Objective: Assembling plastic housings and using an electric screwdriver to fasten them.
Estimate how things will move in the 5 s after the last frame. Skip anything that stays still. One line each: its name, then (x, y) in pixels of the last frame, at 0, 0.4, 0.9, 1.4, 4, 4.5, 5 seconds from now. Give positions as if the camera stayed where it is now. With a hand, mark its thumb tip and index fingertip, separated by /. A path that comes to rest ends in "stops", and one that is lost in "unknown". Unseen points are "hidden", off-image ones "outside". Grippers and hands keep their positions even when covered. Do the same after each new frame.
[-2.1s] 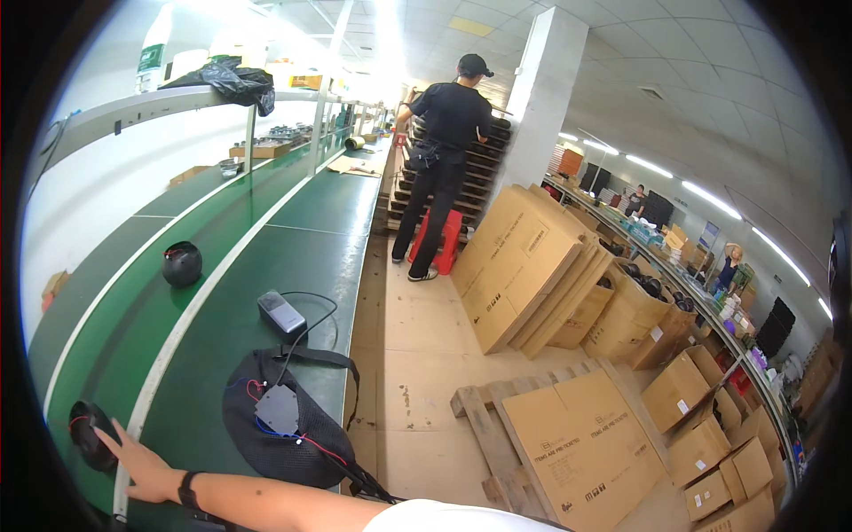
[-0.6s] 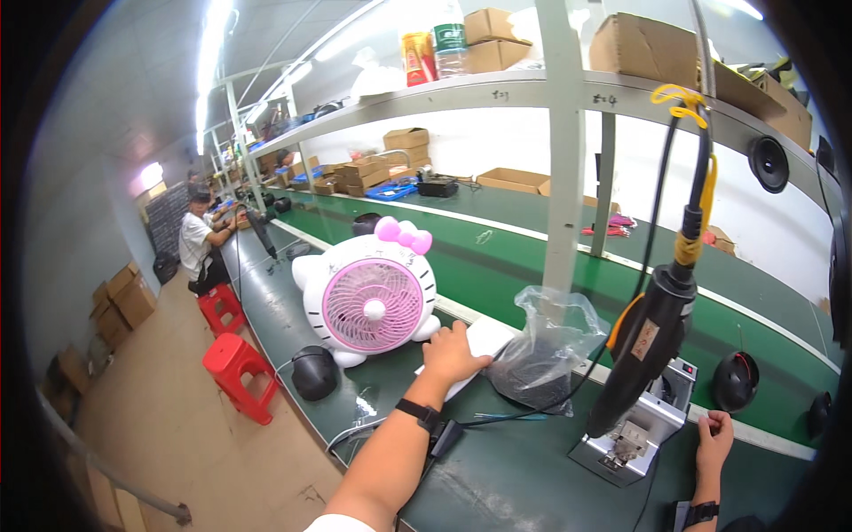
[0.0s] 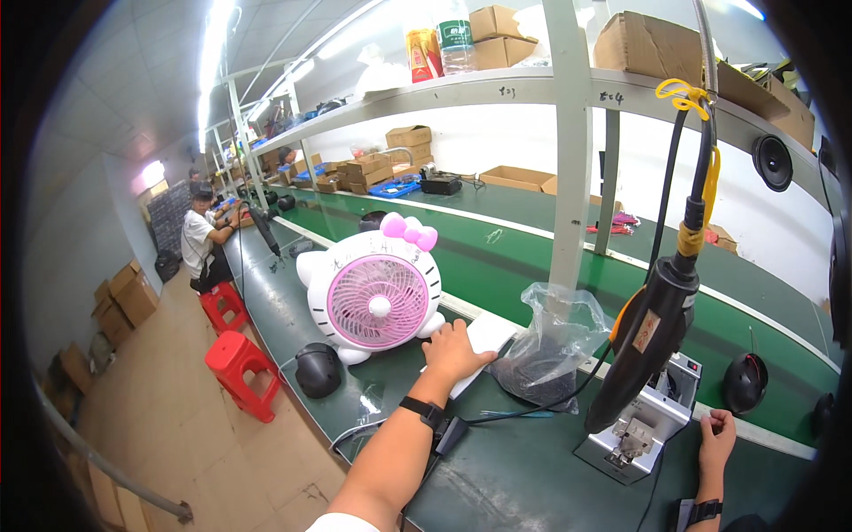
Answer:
left hand: (492, 356)/(461, 330) (491, 356)/(462, 331) (490, 357)/(468, 329) (489, 358)/(470, 331) (640, 526)/(633, 531) (622, 518)/(611, 528) (611, 509)/(600, 525)

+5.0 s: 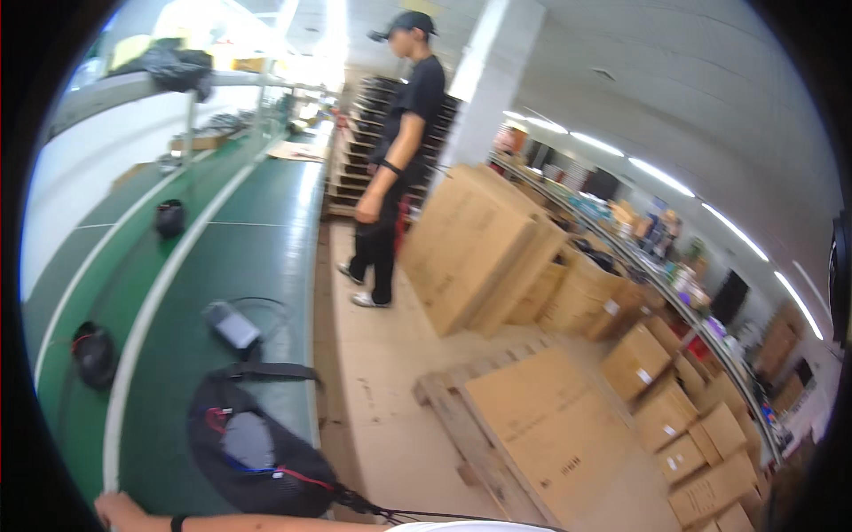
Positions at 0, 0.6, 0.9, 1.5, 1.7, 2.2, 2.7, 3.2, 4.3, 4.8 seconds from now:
round black plastic housing: (93, 355) (64, 376) (68, 370) (66, 359) (68, 349) (75, 326) (84, 300) stops
right hand: (120, 519)/(110, 507) (63, 417)/(56, 387) (68, 397)/(61, 366) (72, 384)/(59, 352) (63, 353)/(52, 318) unknown

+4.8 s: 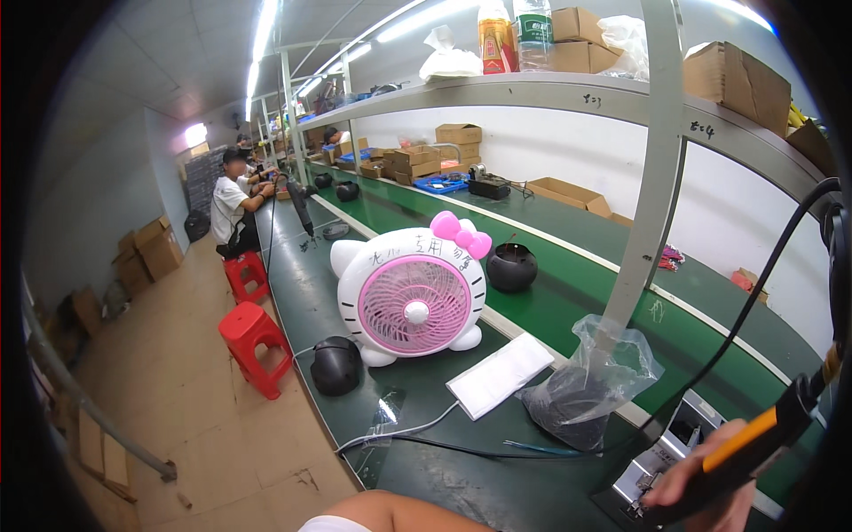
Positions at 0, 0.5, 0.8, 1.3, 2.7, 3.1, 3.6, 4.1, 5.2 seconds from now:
black and orange electric screwdriver: (739, 452) (735, 448) (742, 453) (725, 451) (693, 406) (693, 406) (705, 417) (651, 456) (650, 491)
round black plastic housing: (511, 267) (511, 267) (511, 267) (511, 267) (546, 496) outside outside outside outside
left hand: outside outside outside outside outside/(479, 504) outside/(637, 442) (746, 438)/(728, 419) (696, 513)/(709, 449) outside/(682, 481)
right hand: (731, 526)/(708, 447) (675, 509)/(668, 485) (664, 505)/(674, 487) (674, 489)/(684, 450) outside/(589, 518) outside/(623, 531) outside outside outside/(621, 531)

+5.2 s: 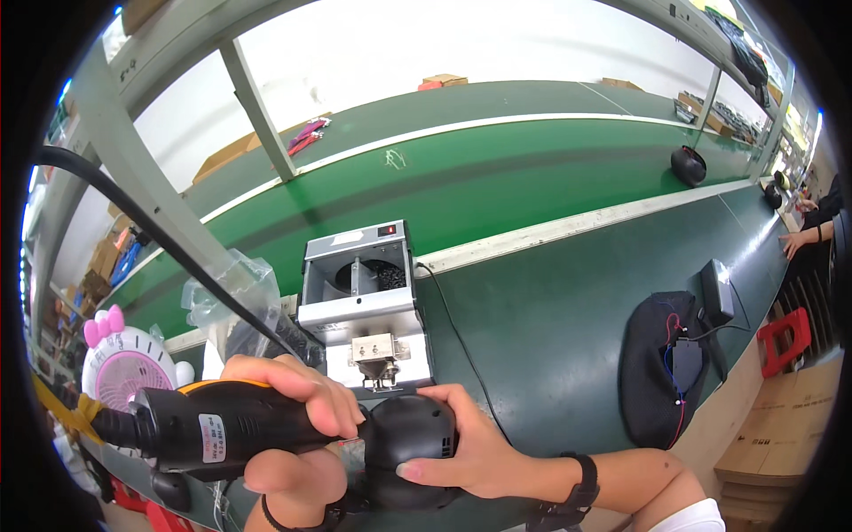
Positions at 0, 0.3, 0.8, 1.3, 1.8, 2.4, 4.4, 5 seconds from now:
black and orange electric screwdriver: (240, 426) (245, 409) (281, 280) (196, 395) (284, 449) (233, 282) (311, 254) (163, 523)
round black plastic housing: (410, 450) (415, 453) (427, 481) (422, 484) (431, 473) (438, 482) (413, 506) (392, 501)
left hand: (252, 500)/(290, 376) (257, 467)/(291, 368) (283, 257)/(319, 259) (122, 494)/(267, 336) outside/(360, 419) (207, 306)/(289, 256) (294, 272)/(333, 263) unknown
right hand: (402, 468)/(420, 399) (401, 463)/(421, 398) (404, 478)/(415, 410) (400, 503)/(411, 410) (395, 490)/(419, 415) (428, 492)/(422, 410) (445, 513)/(439, 436) (443, 514)/(436, 436)

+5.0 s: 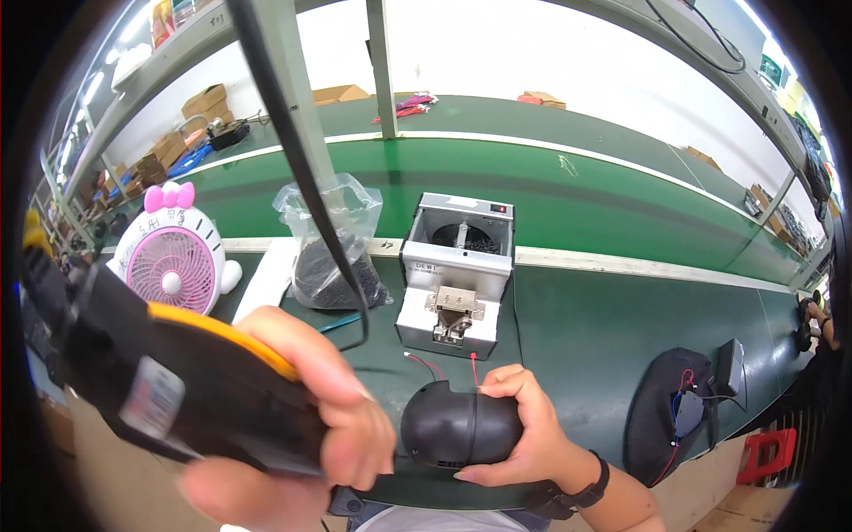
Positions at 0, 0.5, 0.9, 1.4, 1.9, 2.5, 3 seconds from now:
black and orange electric screwdriver: (200, 392) (280, 438) (291, 420) (373, 262) (373, 262) (456, 218) (388, 221)
round black plastic housing: (461, 426) (449, 437) (460, 432) (566, 348) (553, 197) (571, 206) (571, 206)
left hand: (167, 488)/(326, 367) (287, 525)/(348, 429) (335, 505)/(389, 408) (432, 397)/(440, 377) (455, 353)/(457, 359) (455, 347)/(450, 358) (434, 364)/(440, 358)
right hand: (462, 471)/(489, 393) (436, 480)/(462, 407) (440, 470)/(465, 396) (566, 352)/(590, 282) (577, 235)/(585, 201) (611, 218)/(615, 212) (774, 397)/(775, 335)

